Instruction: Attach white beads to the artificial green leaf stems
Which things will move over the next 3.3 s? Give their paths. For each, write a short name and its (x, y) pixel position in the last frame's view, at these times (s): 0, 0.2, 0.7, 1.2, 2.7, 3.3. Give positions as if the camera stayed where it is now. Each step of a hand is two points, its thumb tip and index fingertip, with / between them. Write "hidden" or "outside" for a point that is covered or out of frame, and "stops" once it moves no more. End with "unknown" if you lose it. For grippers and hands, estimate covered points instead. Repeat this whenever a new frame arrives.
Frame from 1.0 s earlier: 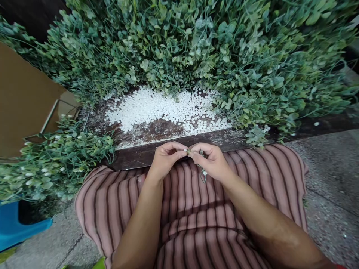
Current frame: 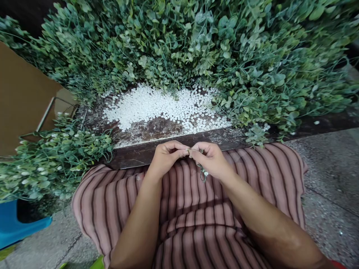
artificial green leaf sprig: (201, 163) (200, 163) (196, 159) (194, 157) (193, 154) (194, 153)
left hand: (190, 152)/(187, 151) (189, 151)/(188, 149) (186, 148)/(186, 148) (187, 150)/(185, 149) (188, 145)/(185, 147) (188, 145)/(185, 147)
right hand: (190, 152)/(196, 159) (189, 150)/(194, 158) (187, 151)/(188, 158) (188, 154)/(189, 157) (191, 152)/(192, 158) (192, 150)/(193, 156)

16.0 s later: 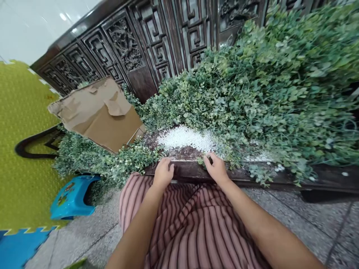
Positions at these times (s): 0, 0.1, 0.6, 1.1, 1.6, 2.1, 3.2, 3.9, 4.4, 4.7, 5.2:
artificial green leaf sprig: (202, 161) (201, 161) (200, 159) (201, 158) (201, 158) (202, 160) (189, 166) (189, 165) (190, 166) stops
left hand: (171, 165)/(174, 159) (169, 160)/(172, 155) (155, 153)/(156, 149) (164, 150)/(165, 148) (139, 140)/(137, 138) (166, 152)/(167, 151) (187, 157)/(189, 158) (187, 157)/(188, 159) (187, 158)/(190, 158) (188, 158)/(190, 160) (189, 159)/(192, 161)
right hand: (205, 157)/(205, 160) (204, 157)/(203, 159) (203, 156)/(202, 157) (205, 152)/(205, 154) (205, 152)/(204, 154) (204, 152)/(204, 155) (189, 161)/(188, 166) (191, 160)/(191, 166) stops

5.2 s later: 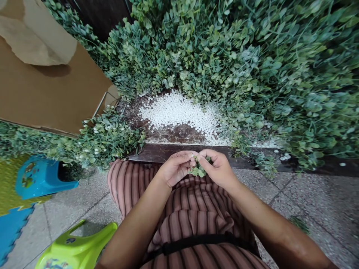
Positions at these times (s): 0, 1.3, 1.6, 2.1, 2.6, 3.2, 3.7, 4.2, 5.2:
artificial green leaf sprig: (197, 167) (193, 171) (192, 173) (190, 160) (199, 154) (194, 152) (197, 149) (198, 145) (197, 150)
left hand: (194, 156)/(197, 156) (193, 156)/(192, 158) (193, 158)/(192, 160) (182, 149)/(183, 147) (188, 153)/(186, 149) (187, 149)/(183, 144) (194, 149)/(189, 156) (198, 154)/(194, 153) (195, 158)/(196, 159)
right hand: (197, 157)/(198, 165) (193, 158)/(195, 169) (192, 159)/(195, 170) (195, 148)/(194, 156) (200, 142)/(203, 145) (191, 153)/(194, 154) (194, 145)/(197, 147) (196, 139)/(200, 142) (193, 146)/(196, 148)

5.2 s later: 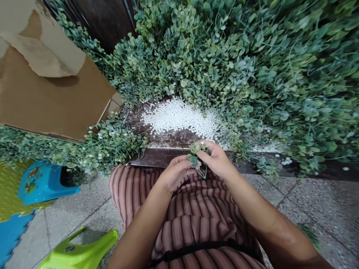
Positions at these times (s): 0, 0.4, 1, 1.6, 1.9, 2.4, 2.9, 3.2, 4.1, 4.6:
artificial green leaf sprig: (198, 155) (197, 156) (200, 159) (200, 157) (198, 157) (197, 165) (198, 169) (196, 168) (200, 172) (200, 172)
left hand: (196, 163)/(197, 164) (197, 161)/(192, 160) (166, 144)/(168, 141) (154, 139)/(156, 134) (153, 136)/(155, 135) (187, 155)/(184, 153) (189, 159)/(187, 156) (189, 158)/(188, 155) (190, 161)/(188, 159) (190, 160)/(190, 160)
right hand: (194, 151)/(197, 153) (196, 154)/(198, 156) (200, 151)/(201, 154) (198, 152)/(197, 156) (196, 153)/(195, 159) (192, 158)/(195, 164) (192, 161)/(192, 165) (193, 161)/(194, 166) stops

